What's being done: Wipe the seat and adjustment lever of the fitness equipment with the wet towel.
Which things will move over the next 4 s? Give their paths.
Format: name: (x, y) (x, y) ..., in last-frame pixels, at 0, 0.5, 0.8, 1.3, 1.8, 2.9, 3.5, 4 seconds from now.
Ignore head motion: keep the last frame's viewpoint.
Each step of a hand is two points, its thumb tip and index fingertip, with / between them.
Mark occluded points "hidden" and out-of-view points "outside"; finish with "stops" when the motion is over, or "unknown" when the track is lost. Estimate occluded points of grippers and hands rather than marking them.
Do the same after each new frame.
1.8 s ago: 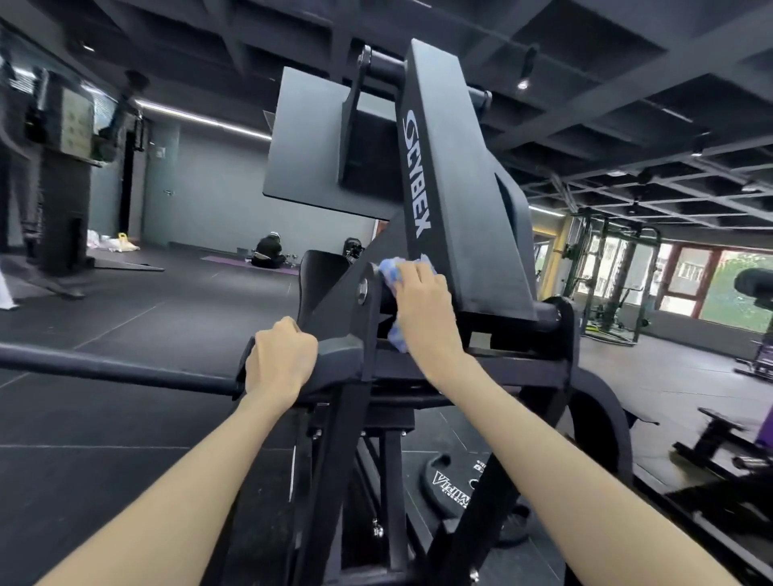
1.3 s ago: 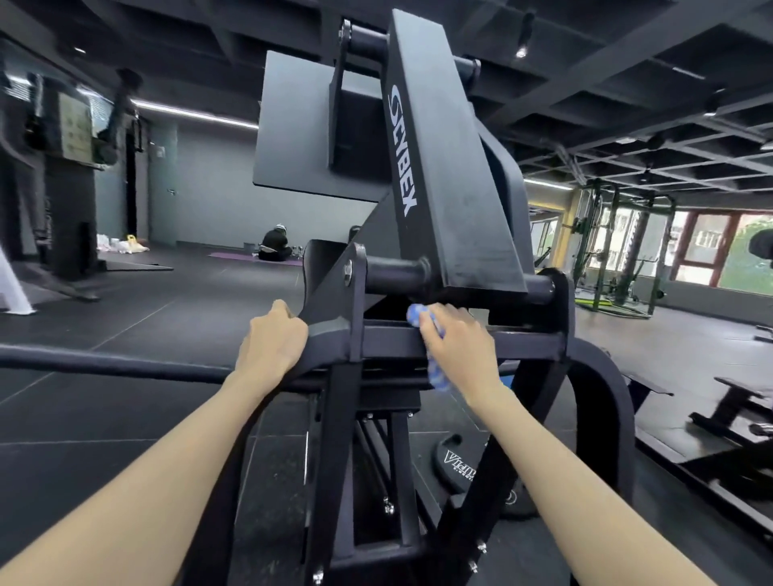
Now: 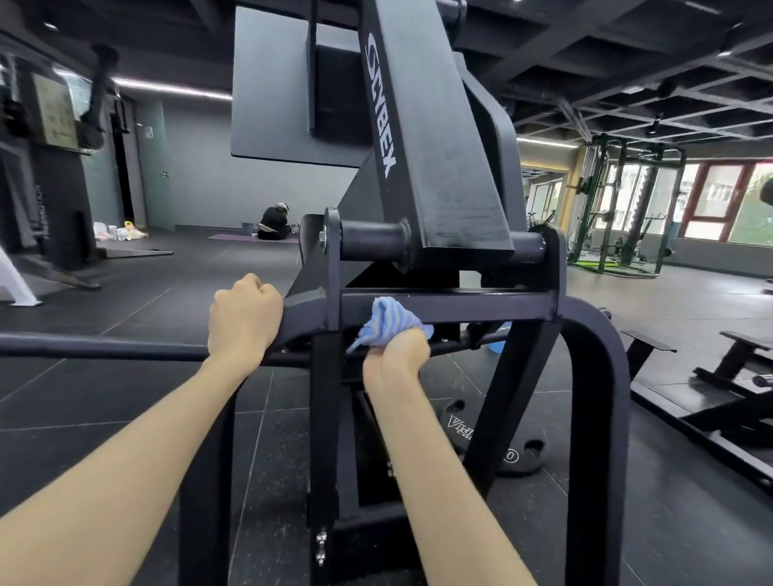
blue and white striped towel: (389, 323) (379, 307) (371, 296) (357, 275) (366, 279) (329, 326) (279, 303) (277, 299)
left hand: (251, 289)/(260, 298) (254, 288)/(263, 300) (254, 289)/(263, 303) (252, 292)/(263, 306) (254, 291)/(262, 303) (225, 316)/(240, 323) (216, 318)/(221, 328) (199, 332)/(219, 331)

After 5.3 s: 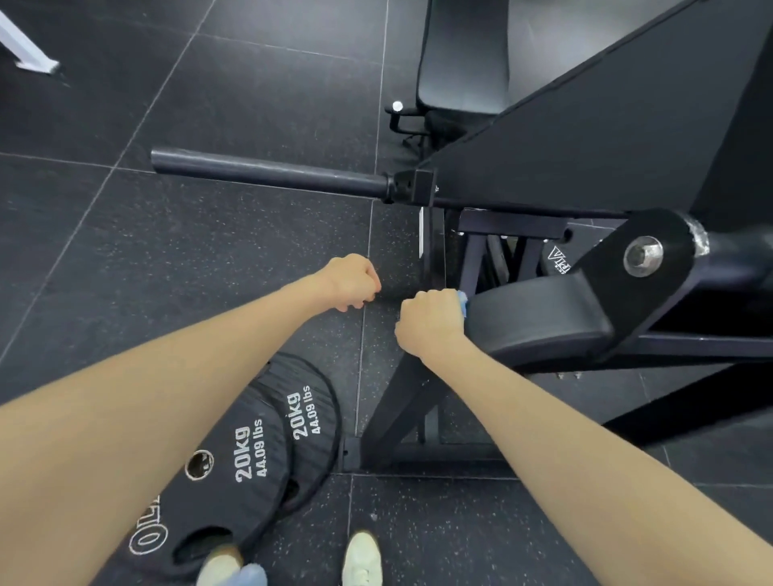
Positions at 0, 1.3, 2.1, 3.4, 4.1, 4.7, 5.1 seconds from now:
blue and white striped towel: (461, 303) outside outside hidden outside hidden outside
left hand: (362, 282)/(381, 290) outside unknown
right hand: (413, 316)/(418, 322) outside outside unknown

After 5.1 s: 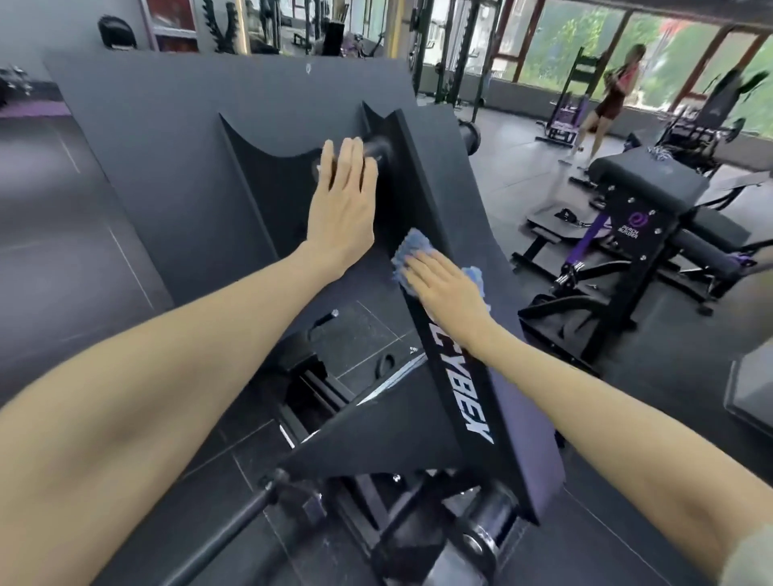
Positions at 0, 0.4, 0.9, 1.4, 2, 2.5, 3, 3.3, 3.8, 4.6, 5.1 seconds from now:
blue and white striped towel: (425, 263) (455, 362) (490, 433) (499, 373) (498, 298) (438, 128) (412, 124) (390, 121) (346, 153) (281, 202) (203, 183)
left hand: (356, 200)/(361, 162) (381, 268)/(400, 219) (401, 295)/(413, 242) (424, 297)/(439, 254) (417, 288)/(439, 257) (338, 132)/(342, 107) (323, 140)/(327, 151) (337, 137)/(333, 152) (271, 111)/(272, 127) (140, 106)/(160, 80) (127, 79)/(142, 72)
right hand: (419, 285)/(404, 273) (452, 389)/(427, 364) (457, 437)/(438, 412) (503, 401)/(481, 367) (490, 315)/(495, 298) (429, 138)/(434, 123) (397, 111)/(407, 118) (380, 124)/(389, 123) (316, 140)/(319, 154) (272, 237)/(269, 229) (191, 183)/(175, 151)

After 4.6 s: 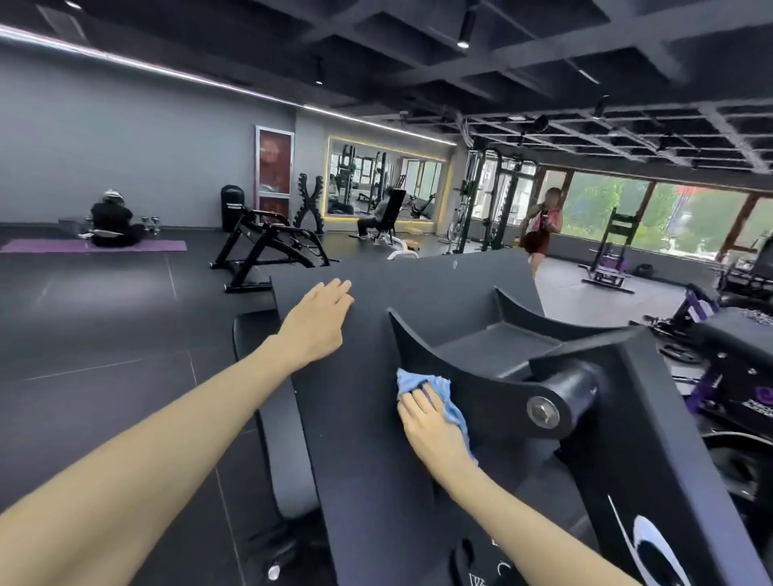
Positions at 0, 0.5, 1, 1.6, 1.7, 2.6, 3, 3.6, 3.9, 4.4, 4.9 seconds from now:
blue and white striped towel: (435, 399) (379, 389) (341, 307) (339, 292) (313, 339) (312, 341) (359, 392) (401, 472) (350, 359) (361, 423) (408, 447)
left hand: (332, 313)/(350, 288) (335, 296)/(342, 286) (326, 272)/(329, 250) (307, 241)/(326, 251) (316, 244)/(333, 256) (296, 269)/(303, 275) (333, 318)/(343, 302) (337, 335)/(338, 325) (339, 326)/(340, 320) (328, 333)/(339, 307) (344, 348)/(347, 326)
right hand: (424, 439)/(419, 428) (364, 386)/(358, 357) (307, 321)/(318, 282) (329, 301)/(340, 270) (305, 358)/(304, 322) (301, 359)/(298, 324) (343, 399)/(367, 369) (388, 470)/(416, 451) (328, 370)/(350, 338) (346, 426)/(378, 400) (403, 463)/(406, 427)

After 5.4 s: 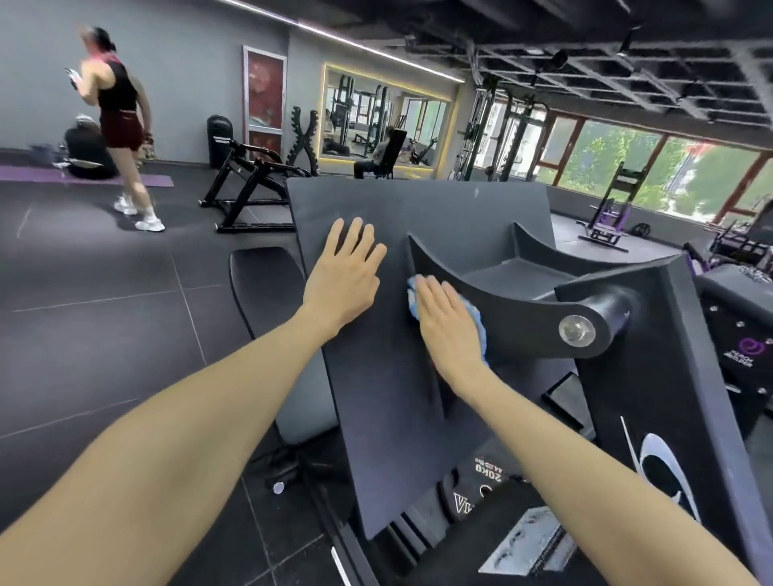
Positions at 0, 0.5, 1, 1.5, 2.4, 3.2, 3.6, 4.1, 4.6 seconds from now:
blue and white striped towel: (444, 314) (464, 271) (435, 265) (457, 207) (463, 241) (468, 270) (558, 274) (534, 280) (538, 235)
left hand: (367, 271)/(370, 247) (365, 275)/(368, 250) (375, 229)/(380, 222) (386, 174)/(382, 165) (413, 172)/(406, 180) (443, 199)/(442, 201) (431, 210)/(435, 215) (432, 209)/(437, 211) (440, 204)/(445, 204)
right hand: (438, 323)/(425, 275) (459, 288)/(444, 262) (421, 237)/(428, 242) (459, 186)/(471, 187) (459, 219)/(470, 210) (457, 243)/(456, 237) (529, 274)/(532, 276) (504, 277)/(497, 268) (525, 239)/(509, 234)

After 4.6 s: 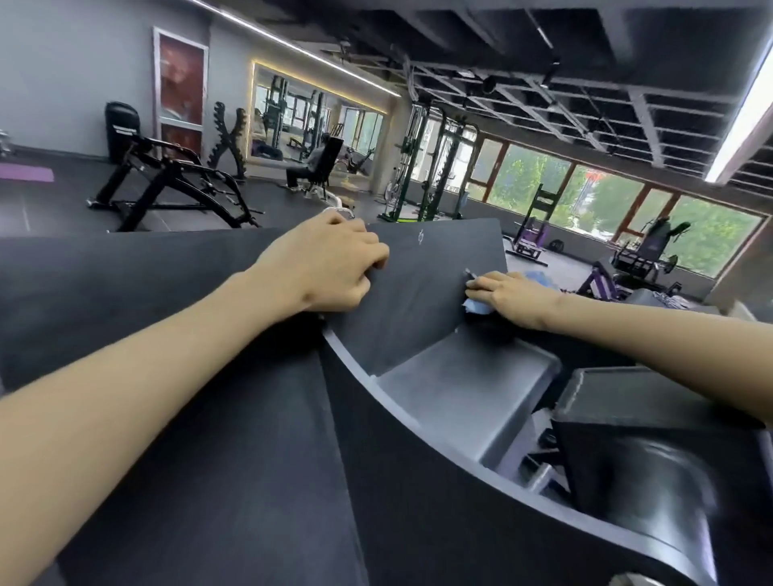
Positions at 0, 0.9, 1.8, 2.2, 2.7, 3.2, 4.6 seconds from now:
blue and white striped towel: (501, 295) (473, 400) (406, 392) (395, 386) (523, 347) (497, 388) (607, 382)
left hand: (369, 267)/(378, 262) (373, 279)/(377, 274) (367, 284)/(378, 272) (367, 286)/(373, 282) (362, 281)/(376, 280) (374, 275)/(379, 283) (383, 324)/(380, 304)
right hand: (486, 300)/(464, 290) (487, 400)/(434, 368) (420, 408)/(405, 376) (398, 387)/(376, 380) (512, 325)/(502, 342) (493, 384)/(494, 390) (599, 391)/(609, 389)

